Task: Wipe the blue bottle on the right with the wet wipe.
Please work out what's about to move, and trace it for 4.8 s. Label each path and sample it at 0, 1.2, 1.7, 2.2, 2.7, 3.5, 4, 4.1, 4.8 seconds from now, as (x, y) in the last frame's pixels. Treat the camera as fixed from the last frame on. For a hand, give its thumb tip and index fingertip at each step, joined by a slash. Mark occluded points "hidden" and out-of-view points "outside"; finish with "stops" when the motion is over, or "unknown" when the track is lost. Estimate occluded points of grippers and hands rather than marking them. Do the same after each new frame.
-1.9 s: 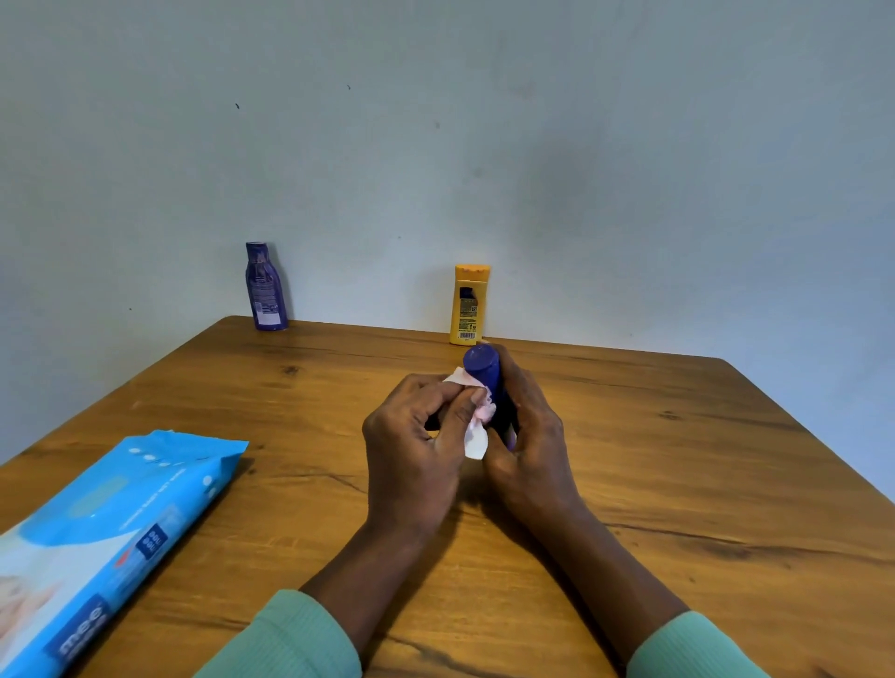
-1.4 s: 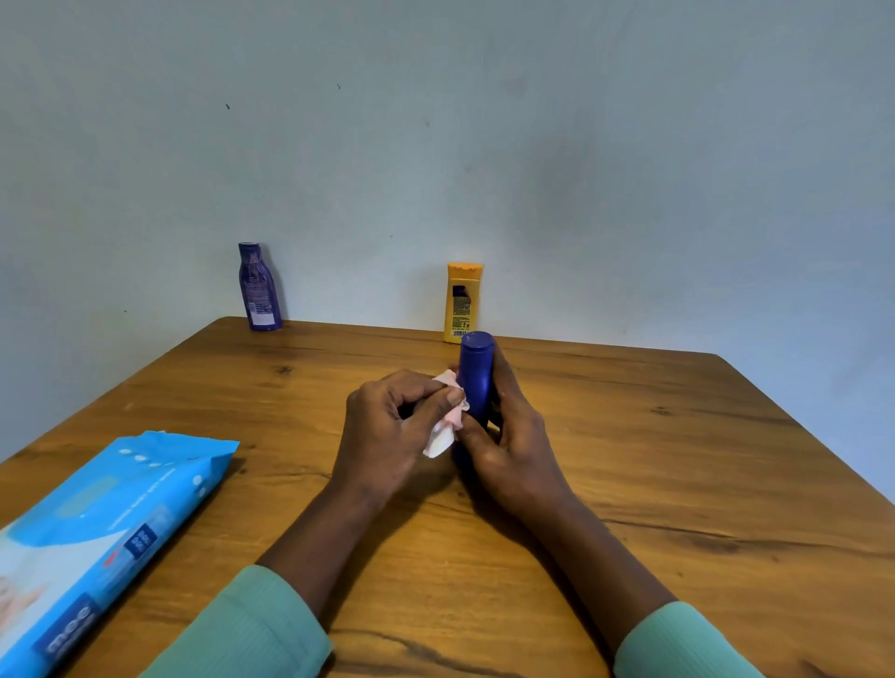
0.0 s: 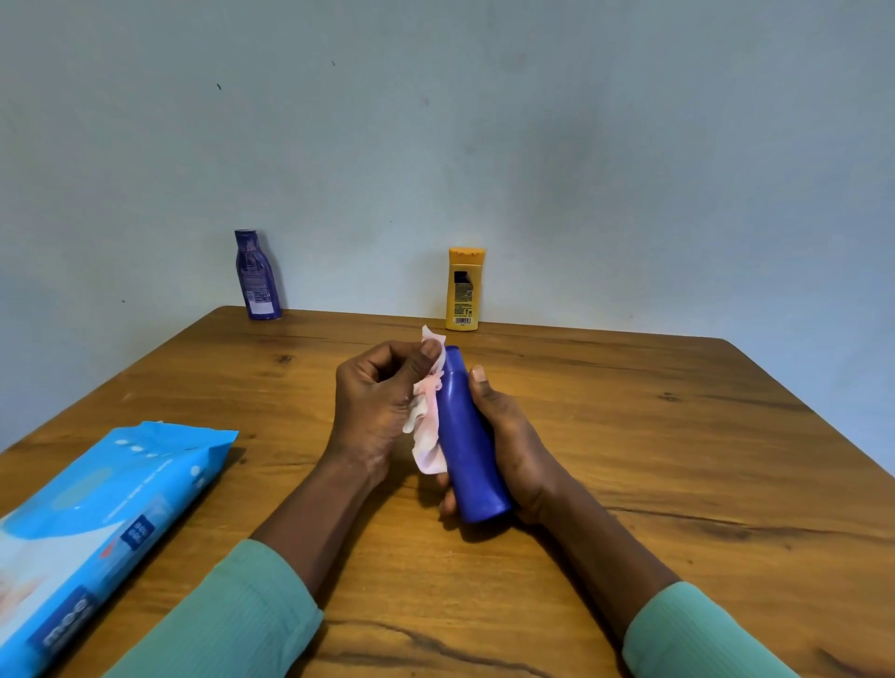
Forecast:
plain dark blue bottle: (466, 439) (474, 432) (495, 435) (465, 429) (467, 428) (500, 418) (514, 415) (494, 404) (515, 385)
pinkish-white wet wipe: (427, 403) (431, 400) (442, 404) (421, 376) (430, 366) (476, 376) (513, 371) (484, 359) (528, 402)
left hand: (440, 353)/(442, 357) (442, 356)/(441, 347) (456, 377)/(445, 354) (435, 348)/(424, 364) (444, 343)/(435, 363) (479, 375)/(486, 358) (499, 390)/(506, 360) (476, 372)/(476, 343) (509, 422)/(516, 403)
right hand: (471, 368)/(427, 420) (442, 383)/(438, 391) (471, 375)/(431, 417) (466, 373)/(432, 388) (477, 371)/(441, 379) (479, 355)/(462, 371) (507, 361)/(466, 369) (508, 362)/(466, 373) (530, 358)/(484, 374)

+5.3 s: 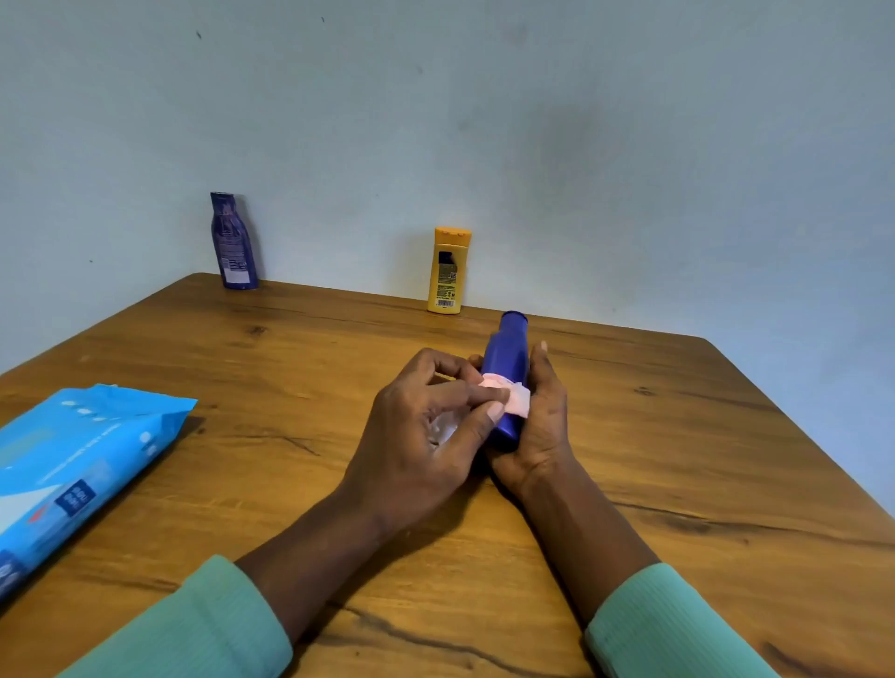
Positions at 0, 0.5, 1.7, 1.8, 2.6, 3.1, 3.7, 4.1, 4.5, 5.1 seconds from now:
plain dark blue bottle: (508, 369) (507, 377) (455, 382) (454, 383) (459, 391) (458, 383) (457, 375) (505, 372) (507, 411) (484, 386)
pinkish-white wet wipe: (501, 396) (489, 424) (414, 396) (413, 406) (435, 379) (436, 348) (437, 336) (500, 402) (505, 399) (458, 420)
left hand: (489, 407)/(500, 381) (491, 410)/(493, 396) (425, 351)/(430, 348) (428, 350)/(438, 358) (430, 361)/(437, 330) (428, 366)/(440, 325) (433, 349)/(444, 315) (480, 411)/(496, 387) (497, 417)/(507, 374) (465, 378)/(468, 360)
right hand: (528, 334)/(463, 359) (529, 339)/(483, 351) (474, 340)/(459, 343) (474, 341)/(456, 343) (479, 334)/(440, 341) (498, 329)/(430, 351) (468, 346)/(435, 339) (508, 340)/(485, 356) (506, 345)/(506, 341) (474, 356)/(494, 317)

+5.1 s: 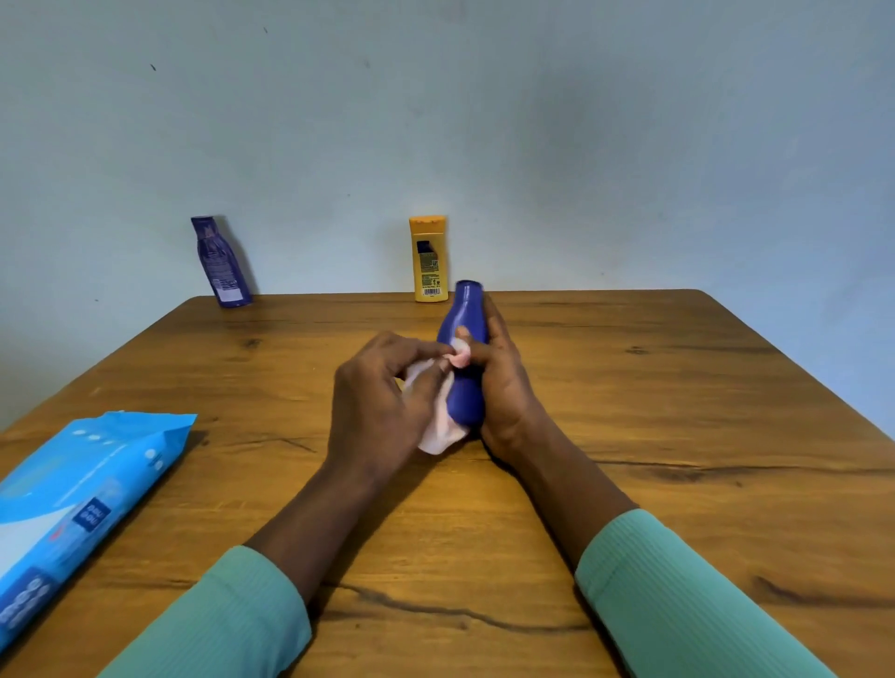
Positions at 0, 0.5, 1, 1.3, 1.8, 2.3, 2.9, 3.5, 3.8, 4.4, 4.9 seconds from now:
plain dark blue bottle: (467, 366) (440, 324) (428, 335) (427, 340) (422, 340) (423, 338) (426, 340) (433, 349) (425, 351) (424, 347) (507, 322)
pinkish-white wet wipe: (439, 401) (368, 346) (407, 364) (404, 366) (403, 367) (402, 378) (409, 375) (400, 364) (395, 385) (413, 417) (494, 372)
left hand: (441, 360)/(442, 342) (337, 306)/(345, 283) (394, 325)/(384, 293) (390, 328)/(382, 299) (395, 335)/(386, 300) (396, 333)/(392, 317) (407, 329)/(403, 304) (405, 336)/(409, 302) (405, 337)/(405, 320) (428, 348)/(425, 353) (489, 382)/(498, 346)
right hand: (451, 338)/(469, 298) (424, 339)/(446, 290) (425, 357)/(430, 294) (425, 361)/(428, 295) (426, 363)/(426, 296) (431, 360)/(431, 294) (433, 362)/(431, 294) (441, 366)/(435, 310) (435, 372)/(428, 311) (432, 376)/(430, 331) (486, 340)/(514, 303)

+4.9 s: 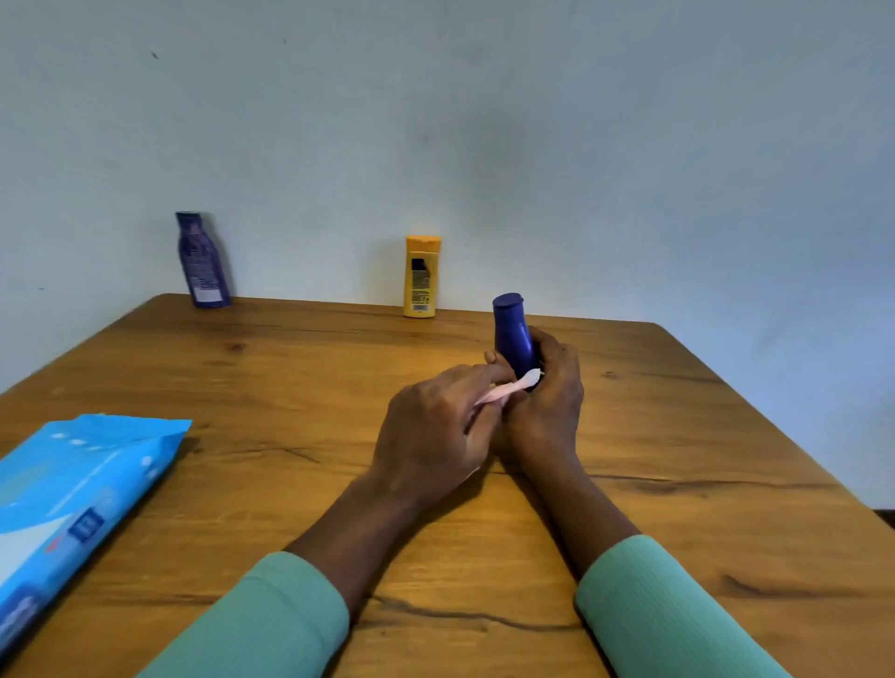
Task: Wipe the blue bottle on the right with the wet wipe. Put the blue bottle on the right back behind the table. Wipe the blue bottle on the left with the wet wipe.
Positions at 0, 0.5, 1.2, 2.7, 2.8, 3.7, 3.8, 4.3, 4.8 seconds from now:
plain dark blue bottle: (515, 344) (620, 301) stops
blue Nivea lotion bottle: (201, 263) (201, 263) (201, 263) (201, 263) (201, 263) (239, 253) (295, 264) (462, 350) (476, 358)
pinkish-white wet wipe: (506, 390) (505, 422) (503, 417) (302, 355) (303, 350) (292, 344) (286, 336) (356, 377) (424, 421)
left hand: (501, 399)/(510, 365) (510, 421)/(510, 410) (510, 413)/(507, 410) (302, 364)/(286, 366) (306, 363)/(291, 364) (288, 339)/(287, 360) (286, 330)/(286, 348) (358, 332)/(347, 329) (433, 374)/(435, 360)
right hand: (494, 359)/(520, 326) (617, 290)/(641, 279) (617, 290)/(631, 281) (334, 319)/(336, 298) (296, 313)/(302, 295) (247, 276)/(258, 276) (293, 286)/(304, 282) (463, 373)/(455, 365) (480, 368)/(460, 374)

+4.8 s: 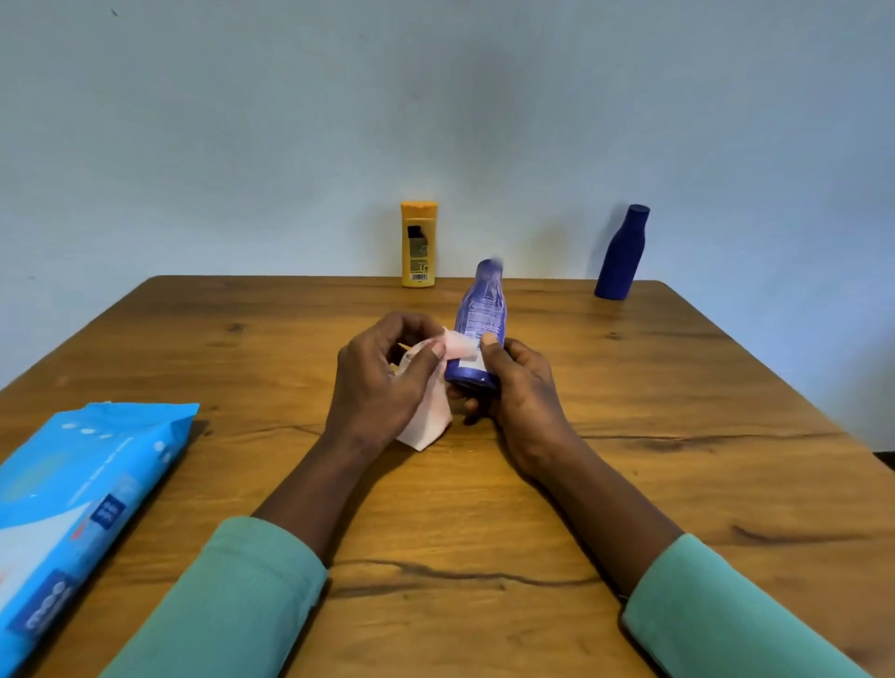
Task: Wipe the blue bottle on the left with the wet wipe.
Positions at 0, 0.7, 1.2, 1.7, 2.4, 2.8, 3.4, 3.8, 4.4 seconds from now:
blue Nivea lotion bottle: (480, 326) (470, 317) (466, 319) (452, 330) (453, 325) (454, 323) (460, 316) (485, 315) (492, 321)
pinkish-white wet wipe: (431, 391) (441, 380) (440, 375) (432, 377) (446, 383) (445, 386) (467, 366) (471, 371) (455, 381)
left hand: (437, 344)/(438, 330) (457, 351)/(451, 346) (449, 343)/(443, 343) (442, 336)/(430, 339) (464, 348)/(451, 350) (461, 334)/(447, 341) (485, 353)/(469, 352) (478, 359)/(469, 353) (467, 362)/(462, 348)
right hand: (485, 336)/(464, 342) (486, 329)/(463, 332) (481, 330)/(461, 330) (468, 337)/(453, 326) (479, 320)/(446, 316) (491, 326)/(445, 331) (474, 340)/(434, 336) (471, 344)/(453, 338) (474, 332)/(471, 318)

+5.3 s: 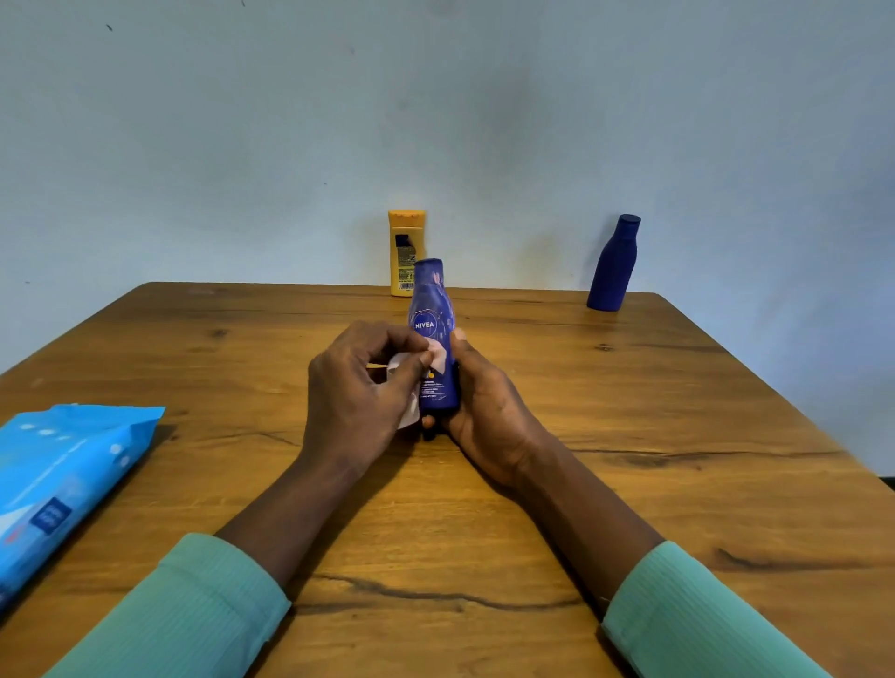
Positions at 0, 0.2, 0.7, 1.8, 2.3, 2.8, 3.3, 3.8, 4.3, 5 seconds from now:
blue Nivea lotion bottle: (432, 334) (451, 325) (459, 331) (465, 331) (465, 331) (441, 337) (440, 338) (460, 329) (443, 342) (460, 345)
pinkish-white wet wipe: (413, 380) (449, 387) (435, 386) (419, 399) (423, 396) (408, 378) (411, 391) (456, 380) (438, 371) (429, 402)
left hand: (434, 357)/(426, 345) (458, 386)/(457, 364) (444, 383)/(442, 370) (436, 378)/(433, 367) (438, 381)/(433, 374) (419, 348)/(414, 343) (424, 351)/(416, 347) (453, 366)/(445, 365) (453, 362)/(437, 357) (452, 371)/(439, 372)
right hand: (463, 332)/(421, 338) (469, 338)/(431, 339) (442, 347)/(430, 345) (467, 341)/(449, 334) (469, 336)/(457, 329) (451, 338)/(434, 335) (449, 338)/(431, 337) (463, 319)/(436, 323) (484, 319)/(428, 344) (495, 325)/(460, 338)

